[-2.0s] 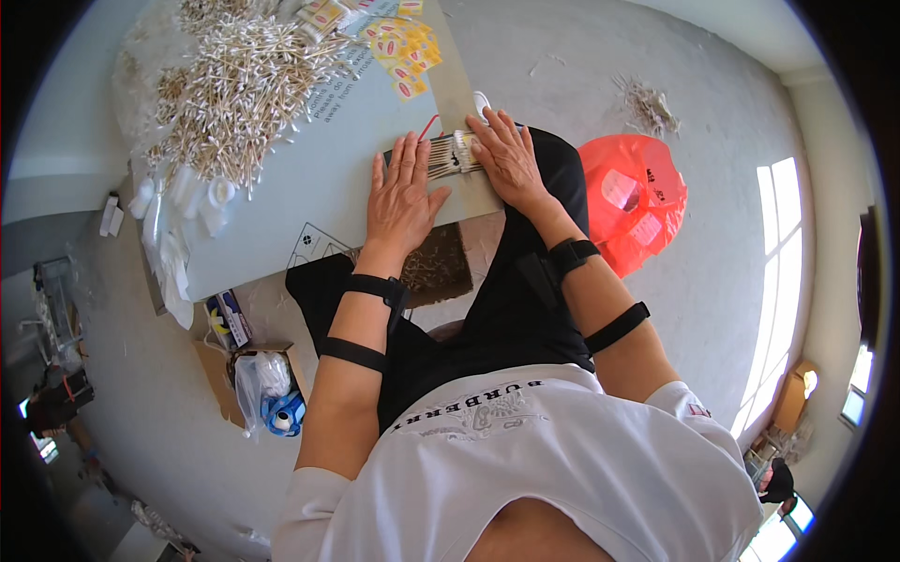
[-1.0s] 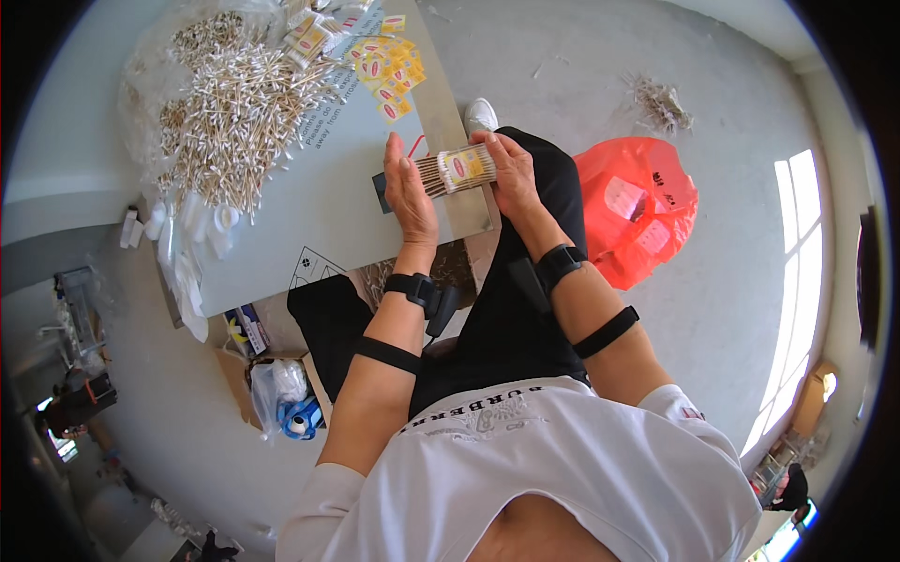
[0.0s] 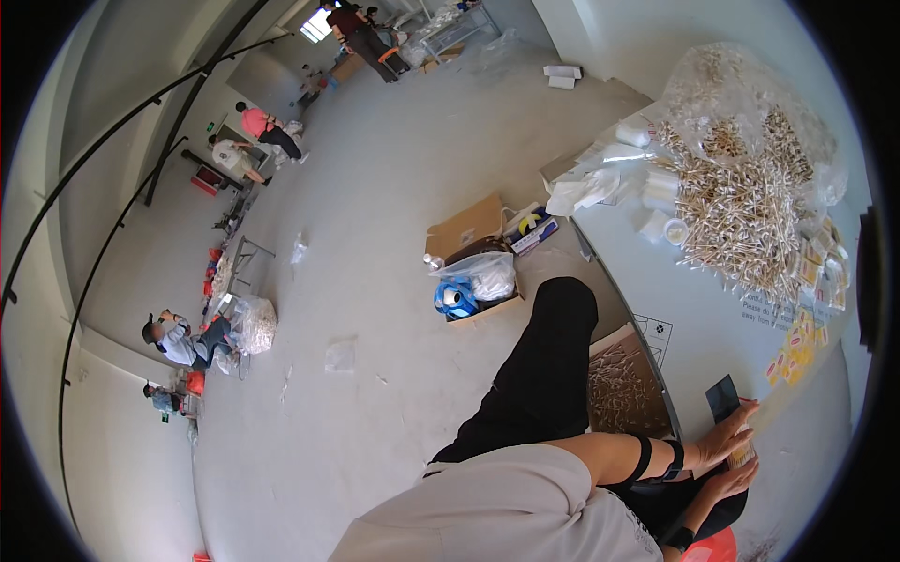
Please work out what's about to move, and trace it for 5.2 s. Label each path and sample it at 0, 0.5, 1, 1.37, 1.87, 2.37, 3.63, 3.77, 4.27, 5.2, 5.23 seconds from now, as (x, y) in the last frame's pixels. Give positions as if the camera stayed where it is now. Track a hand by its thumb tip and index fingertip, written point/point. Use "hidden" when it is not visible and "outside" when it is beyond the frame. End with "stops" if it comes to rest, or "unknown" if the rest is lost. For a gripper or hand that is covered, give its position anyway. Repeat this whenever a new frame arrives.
left hand: (750, 433)/(758, 402) (751, 448)/(763, 412) (746, 449)/(757, 411) (743, 451)/(758, 412) (742, 456)/(754, 419) (742, 440)/(745, 423) (751, 405)/(743, 411) (740, 424)/(741, 416) (729, 417)/(740, 399) (736, 419)/(740, 400) (737, 420)/(740, 401)
right hand: (750, 462)/(758, 454) (735, 457)/(759, 440) (738, 449)/(755, 435) (736, 451)/(753, 436) (736, 449)/(751, 434) (729, 454)/(751, 438) (714, 450)/(744, 428) (714, 450)/(743, 430) (723, 446)/(754, 429) (718, 453)/(745, 434) (718, 453)/(745, 433)

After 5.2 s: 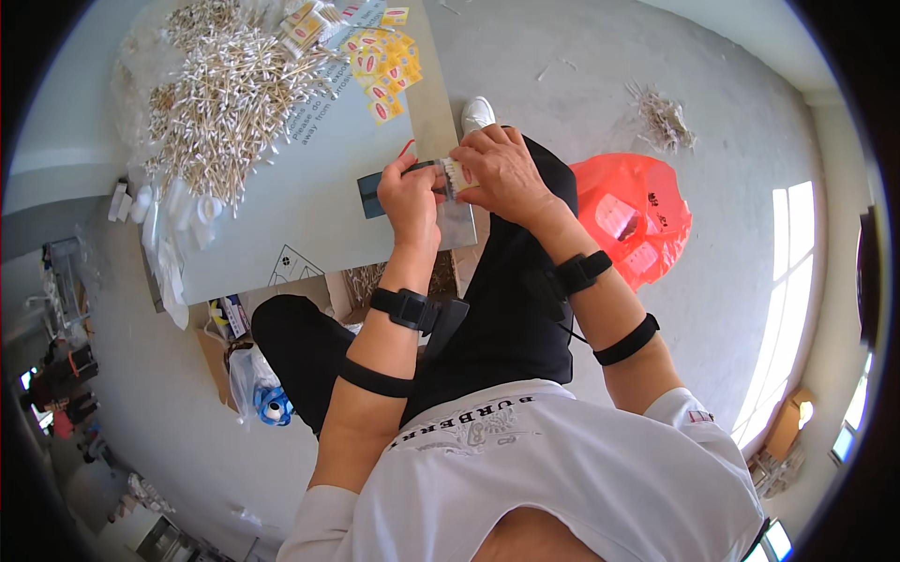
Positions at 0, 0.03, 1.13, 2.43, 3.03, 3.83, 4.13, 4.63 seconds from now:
clear packet of cotton swabs with yellow label: (460, 174) (459, 174) (496, 167) (349, 204) (385, 198) (390, 181) (387, 183) (389, 194)
left hand: (429, 167)/(413, 154) (431, 167)/(415, 154) (465, 170)/(463, 154) (344, 209)/(340, 201) (369, 197)/(358, 196) (395, 192)/(375, 195) (379, 187)/(367, 188) (371, 196)/(364, 193)
right hand: (467, 197)/(456, 155) (466, 196)/(455, 155) (502, 140)/(506, 142) (362, 206)/(354, 191) (378, 187)/(385, 189) (395, 180)/(407, 180) (397, 175)/(405, 178) (401, 172)/(410, 173)

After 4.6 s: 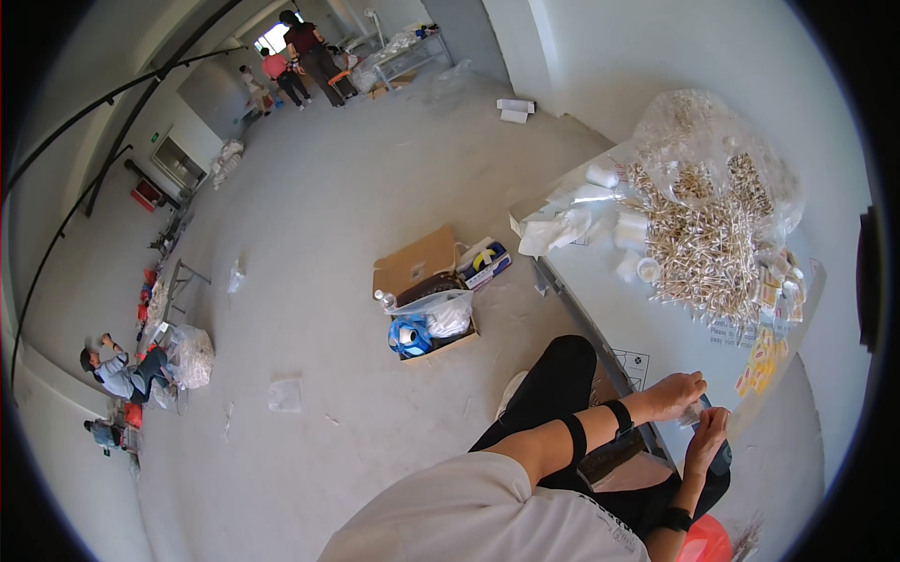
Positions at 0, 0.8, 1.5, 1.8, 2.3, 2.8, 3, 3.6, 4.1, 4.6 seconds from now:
clear packet of cotton swabs with yellow label: (692, 413) (687, 417) (686, 423) (680, 420) (680, 420) (677, 424) (682, 420) (681, 427) (669, 421) (651, 415)
left hand: (688, 402)/(690, 397) (690, 407)/(687, 402) (695, 416)/(692, 411) (685, 402)/(684, 398) (686, 407)/(687, 400) (679, 408)/(682, 403) (681, 407)/(685, 401) (685, 418)/(685, 413) (671, 411)/(670, 406) (646, 396)/(649, 386)
right hand: (707, 414)/(708, 420) (700, 413)/(703, 417) (700, 413)/(703, 416) (697, 412)/(700, 416) (695, 409)/(699, 413) (697, 421)/(701, 423) (701, 425)/(702, 427) (702, 418)/(701, 425) (685, 406)/(686, 411) (685, 399)/(685, 408)

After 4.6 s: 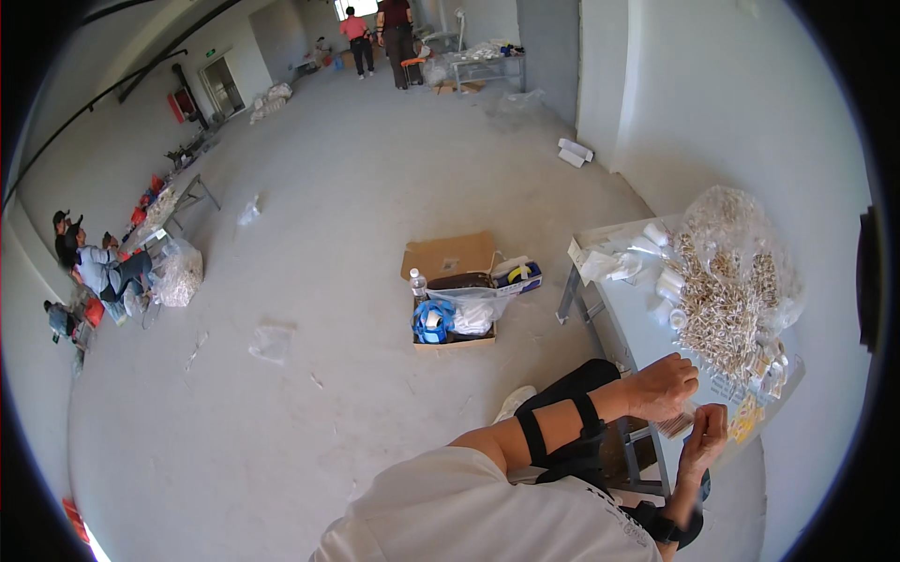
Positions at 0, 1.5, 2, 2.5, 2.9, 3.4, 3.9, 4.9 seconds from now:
clear packet of cotton swabs with yellow label: (678, 421) (685, 411) (695, 412) (694, 416) (698, 415) (694, 422) (693, 422) (673, 431)
left hand: (676, 405)/(682, 396) (695, 403)/(700, 395) (691, 416)/(695, 405) (691, 418)/(696, 406) (685, 430)/(687, 412) (683, 427)/(692, 413) (691, 424)/(699, 415) (672, 438)/(677, 432)
right hand: (705, 412)/(704, 419) (701, 405)/(704, 407) (693, 418)/(705, 411) (685, 425)/(699, 413) (688, 424)/(699, 418) (686, 429)/(696, 422) (686, 429)/(699, 421) (680, 436)/(682, 431)

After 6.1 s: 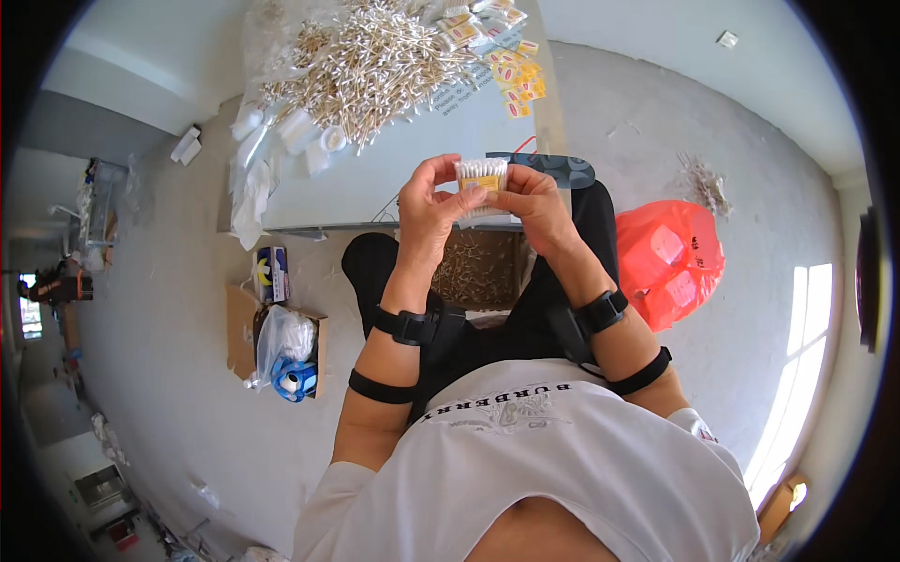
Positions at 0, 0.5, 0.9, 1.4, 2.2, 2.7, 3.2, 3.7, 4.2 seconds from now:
clear packet of cotton swabs with yellow label: (481, 184) (471, 191) (469, 192) (489, 198) (493, 189) (509, 200) (502, 195) (504, 209) (489, 211)
left hand: (469, 187)/(447, 161) (495, 198)/(478, 183) (466, 170)/(467, 174) (487, 221)/(471, 186) (485, 210)/(474, 199) (498, 199)/(493, 197) (495, 199)/(484, 189) (498, 197)/(490, 195) (466, 202)/(459, 200)
right hand: (486, 192)/(484, 180) (478, 206)/(479, 194) (474, 197)/(482, 196) (505, 185)/(498, 188) (497, 202)/(485, 175) (508, 196)/(503, 187) (507, 191)/(503, 183) (504, 183)/(508, 188) (503, 180)/(508, 186)

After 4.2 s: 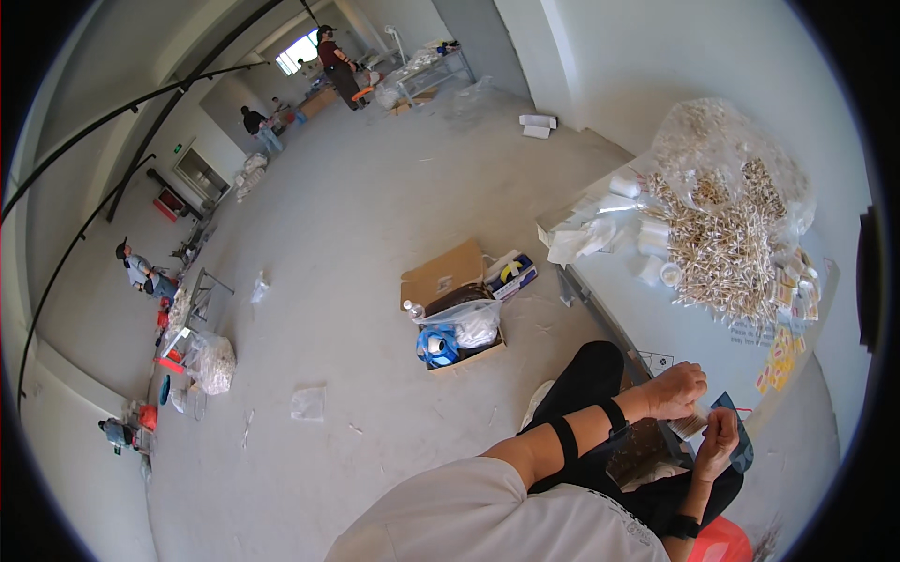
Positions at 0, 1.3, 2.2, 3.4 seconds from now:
clear packet of cotton swabs with yellow label: (688, 423) (744, 397) stops
left hand: (689, 405)/(688, 399) (614, 390)/(616, 386) (612, 383)/(612, 381) (643, 393)/(654, 369)
right hand: (715, 416)/(713, 422) (716, 396)/(717, 399) (715, 397)/(716, 402) (674, 439)/(693, 418)

